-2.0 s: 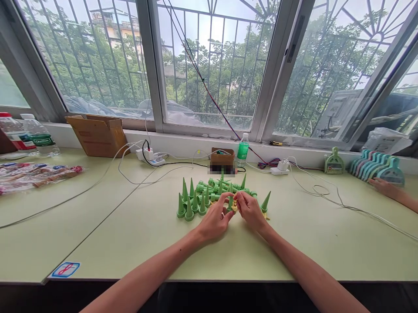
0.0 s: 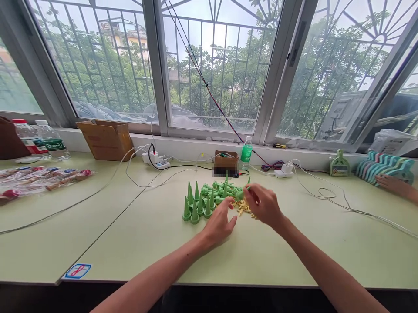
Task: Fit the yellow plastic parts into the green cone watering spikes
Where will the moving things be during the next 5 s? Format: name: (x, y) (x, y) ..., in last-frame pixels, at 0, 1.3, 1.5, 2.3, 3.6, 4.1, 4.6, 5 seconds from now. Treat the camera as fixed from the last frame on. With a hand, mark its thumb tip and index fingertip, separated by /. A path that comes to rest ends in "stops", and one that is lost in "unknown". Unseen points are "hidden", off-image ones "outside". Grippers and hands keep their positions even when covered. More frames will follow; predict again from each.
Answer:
green cone watering spike: (249, 190) (258, 190) (258, 190) (260, 186) stops
green cone watering spike: (270, 206) (270, 206) (270, 206) (270, 206) (231, 208) (230, 203) (229, 209) (229, 210)
left hand: (235, 217)/(236, 203) (233, 219)/(236, 217) (233, 219)/(236, 218) (233, 220)/(237, 218) (234, 211)/(234, 203) (232, 209)/(232, 209) (230, 205)/(231, 206) (230, 202)/(231, 204)
right hand: (245, 191)/(244, 195) (258, 183)/(259, 185) (257, 183)/(259, 186) (265, 185)/(269, 186) (233, 194)/(235, 190) (243, 187)/(242, 192) (244, 193)/(242, 196) (241, 196)/(242, 200)

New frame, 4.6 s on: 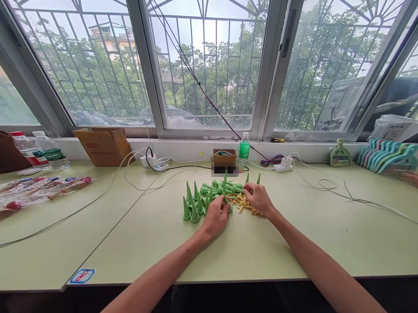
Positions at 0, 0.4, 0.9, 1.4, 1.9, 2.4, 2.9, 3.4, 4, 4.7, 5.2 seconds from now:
small yellow plastic valve: hidden hidden hidden (240, 194) (240, 185) (237, 185) (229, 196) (228, 197) (227, 197) (232, 189) (231, 191)
right hand: (244, 190)/(243, 193) (242, 193)/(242, 197) (241, 196)/(242, 198) (241, 191)/(242, 195) (240, 184)/(242, 187) (239, 188)/(238, 187) (234, 196)/(231, 199) (230, 198)/(228, 200) (229, 197)/(229, 199) (234, 190)/(233, 191) (234, 191)/(231, 192)

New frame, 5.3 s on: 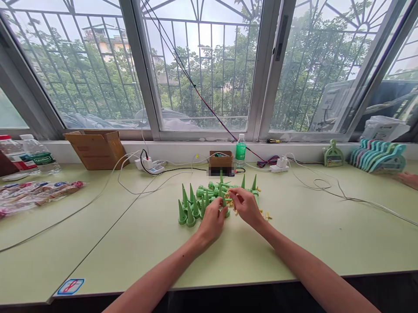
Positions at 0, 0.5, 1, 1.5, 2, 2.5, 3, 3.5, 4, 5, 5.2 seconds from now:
left hand: (226, 206)/(225, 210) (222, 200)/(221, 203) (222, 199)/(219, 203) (223, 199)/(219, 204) (226, 201)/(223, 201) (224, 209)/(226, 203) (222, 204)/(226, 200) (224, 199)/(221, 194) (227, 203)/(223, 194) (218, 193)/(225, 213) (218, 193)/(226, 215)
right hand: (230, 193)/(228, 195) (229, 195)/(226, 198) (227, 197)/(226, 200) (227, 198)/(225, 201) (227, 198)/(225, 202) (226, 199)/(226, 205) (228, 195)/(228, 201) stops

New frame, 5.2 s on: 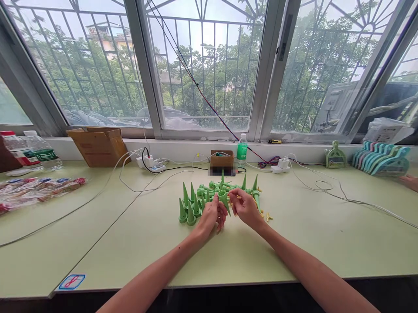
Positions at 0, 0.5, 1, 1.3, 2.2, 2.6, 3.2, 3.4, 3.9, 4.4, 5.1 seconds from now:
green cone watering spike: (225, 202) (225, 197) (226, 197) (226, 197) (227, 198) (225, 196) (223, 199) (223, 200) (226, 202) (229, 207) (229, 210)
left hand: (219, 192)/(226, 215) (221, 196)/(230, 211) (226, 198)/(228, 205) (228, 200)/(228, 197) (228, 203)/(228, 198) (229, 203)/(228, 198) (222, 196)/(225, 207) (221, 195)/(225, 207) (225, 198)/(227, 204) (228, 201)/(228, 197) (229, 203)/(229, 195)

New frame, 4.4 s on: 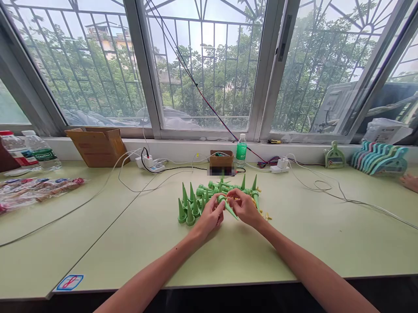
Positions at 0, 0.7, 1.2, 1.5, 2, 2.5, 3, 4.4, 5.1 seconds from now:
green cone watering spike: (228, 207) (228, 210) (227, 209) (226, 205) (222, 200) (223, 194) (222, 197) (225, 198) (224, 201)
left hand: (228, 201)/(228, 197) (228, 203)/(228, 195) (230, 205)/(229, 196) (229, 205)/(228, 196) (227, 204)/(226, 194) (227, 201)/(222, 193) (217, 193)/(222, 198) (228, 204)/(227, 193) (228, 206)/(230, 195)

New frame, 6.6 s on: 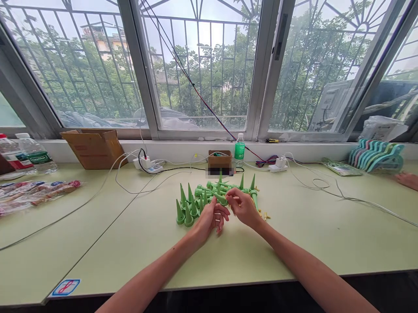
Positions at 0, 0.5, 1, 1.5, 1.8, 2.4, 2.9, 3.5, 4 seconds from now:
green cone watering spike: (221, 199) (225, 201) (227, 207) (226, 206) (226, 205) (222, 198) stops
left hand: (219, 196)/(228, 214) (225, 200)/(229, 210) (229, 204)/(223, 209) (228, 204)/(222, 207) (229, 205)/(223, 207) (228, 204)/(225, 204) stops
right hand: (227, 197)/(227, 200) (228, 196)/(228, 199) (227, 196)/(228, 199) (228, 195)/(229, 199) (227, 196)/(229, 199) (227, 194)/(230, 200) (227, 194)/(229, 200) (227, 194)/(232, 205) (227, 194)/(234, 206)

